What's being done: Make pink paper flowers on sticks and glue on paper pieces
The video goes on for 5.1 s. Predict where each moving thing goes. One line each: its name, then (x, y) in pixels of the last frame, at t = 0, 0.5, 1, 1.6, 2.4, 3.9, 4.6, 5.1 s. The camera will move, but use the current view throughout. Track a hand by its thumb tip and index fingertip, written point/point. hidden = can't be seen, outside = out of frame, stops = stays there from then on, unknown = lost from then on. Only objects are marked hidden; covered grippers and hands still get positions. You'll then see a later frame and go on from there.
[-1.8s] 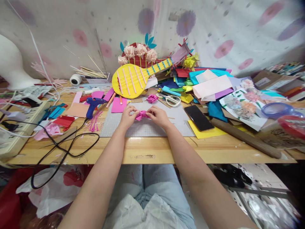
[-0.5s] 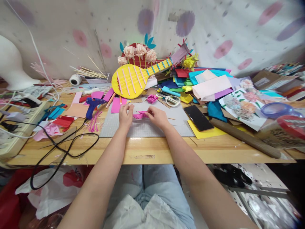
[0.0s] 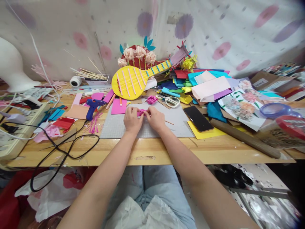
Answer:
thin wooden skewer: (159, 119) (155, 118) (155, 119) (154, 119) (154, 119) (152, 119) (157, 120) (154, 120)
left hand: (143, 114)/(140, 112) (141, 113)/(141, 113) (141, 114)/(141, 114) (140, 111)/(140, 113) (140, 110)/(139, 112) (138, 113)/(138, 112) (135, 109)/(136, 117) (139, 119)/(139, 118)
right hand: (145, 111)/(147, 113) (143, 111)/(145, 113) (143, 112)/(144, 112) (142, 112)/(144, 112) (141, 112)/(144, 112) (142, 114)/(144, 106) (144, 116)/(147, 112) (139, 116)/(144, 112)

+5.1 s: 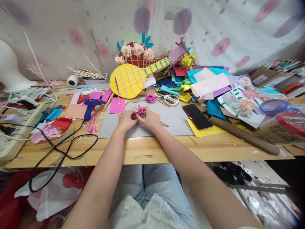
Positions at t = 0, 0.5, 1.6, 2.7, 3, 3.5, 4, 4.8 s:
left hand: (138, 118)/(138, 117) (138, 116)/(137, 109) (141, 116)/(137, 107) (139, 115)/(139, 110) (139, 114)/(141, 109) (137, 113)/(138, 108) (138, 113)/(139, 109) (138, 114)/(141, 111)
right hand: (138, 115)/(143, 111) (142, 116)/(140, 112) (143, 115)/(140, 111) (145, 113)/(141, 110) (144, 114)/(140, 111) (143, 115)/(139, 111) (141, 114)/(139, 111) (144, 114)/(140, 112)

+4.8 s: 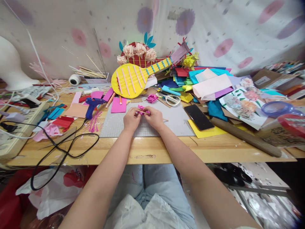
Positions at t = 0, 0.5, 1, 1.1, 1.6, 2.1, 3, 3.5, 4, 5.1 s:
thin wooden skewer: (152, 115) (153, 116) (154, 116) (155, 116) (159, 118) (157, 118) (155, 117) (154, 117) (151, 116) (156, 115)
left hand: (139, 113)/(142, 111) (139, 115)/(138, 109) (138, 115)/(139, 110) (137, 115)/(138, 110) (129, 112)/(129, 108) (136, 112)/(140, 118) (140, 113)/(142, 111) (139, 114)/(141, 111) (139, 112)/(140, 112) (140, 109)/(140, 108)
right hand: (145, 114)/(142, 112) (146, 115)/(143, 110) (146, 115)/(145, 110) (146, 112)/(146, 109) (146, 113)/(149, 113) (142, 115)/(146, 114) (146, 114)/(145, 112) (146, 112)/(146, 112) (141, 115)/(143, 114) (143, 112)/(144, 114)

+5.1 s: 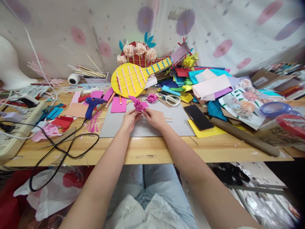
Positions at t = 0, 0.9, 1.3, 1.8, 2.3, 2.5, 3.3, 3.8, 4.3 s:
pink paper flower with long petals: (140, 106) (144, 111) (141, 111) (146, 106) (146, 106) (143, 106) (138, 110) stops
thin wooden skewer: (156, 115) (158, 119) (158, 119) (156, 118) (153, 115) (152, 116) (143, 116) (141, 115) (144, 115)
left hand: (141, 109)/(140, 108) (142, 112)/(140, 107) (141, 110)/(139, 108) (142, 110)/(139, 108) (139, 109)/(131, 110) (138, 109)/(130, 110) (136, 107)/(130, 109) (135, 108)/(127, 109) (137, 111)/(134, 110)
right hand: (143, 112)/(144, 114) (149, 116)/(148, 109) (142, 114)/(148, 100) (147, 103)/(145, 105) (142, 109)/(144, 109) (140, 114)/(144, 109) (140, 115)/(142, 118) (139, 115)/(142, 118) (142, 113)/(143, 118)

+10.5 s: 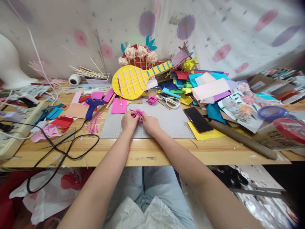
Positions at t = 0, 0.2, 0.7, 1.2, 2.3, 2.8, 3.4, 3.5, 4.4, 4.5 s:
pink paper flower with long petals: (138, 114) (138, 114) (139, 114) (140, 114) (141, 113) (139, 112) (145, 113) stops
thin wooden skewer: (144, 118) (144, 118) (144, 117) (145, 116) (145, 117) (144, 116) (161, 110) (159, 110) (155, 109) (155, 109)
left hand: (138, 115)/(137, 116) (138, 115)/(137, 115) (138, 116)/(137, 116) (139, 114)/(138, 114) (138, 115)/(138, 116) (136, 113)/(136, 114) (135, 114)/(140, 108) (131, 113)/(135, 104) (142, 112)/(142, 110) (139, 112)/(140, 108)
right hand: (140, 117)/(142, 116) (140, 117)/(142, 116) (140, 118)/(142, 118) (143, 116)/(145, 116) (143, 120)/(147, 119) (144, 120)/(147, 119) (156, 106)/(156, 109) (155, 109)/(155, 111) stops

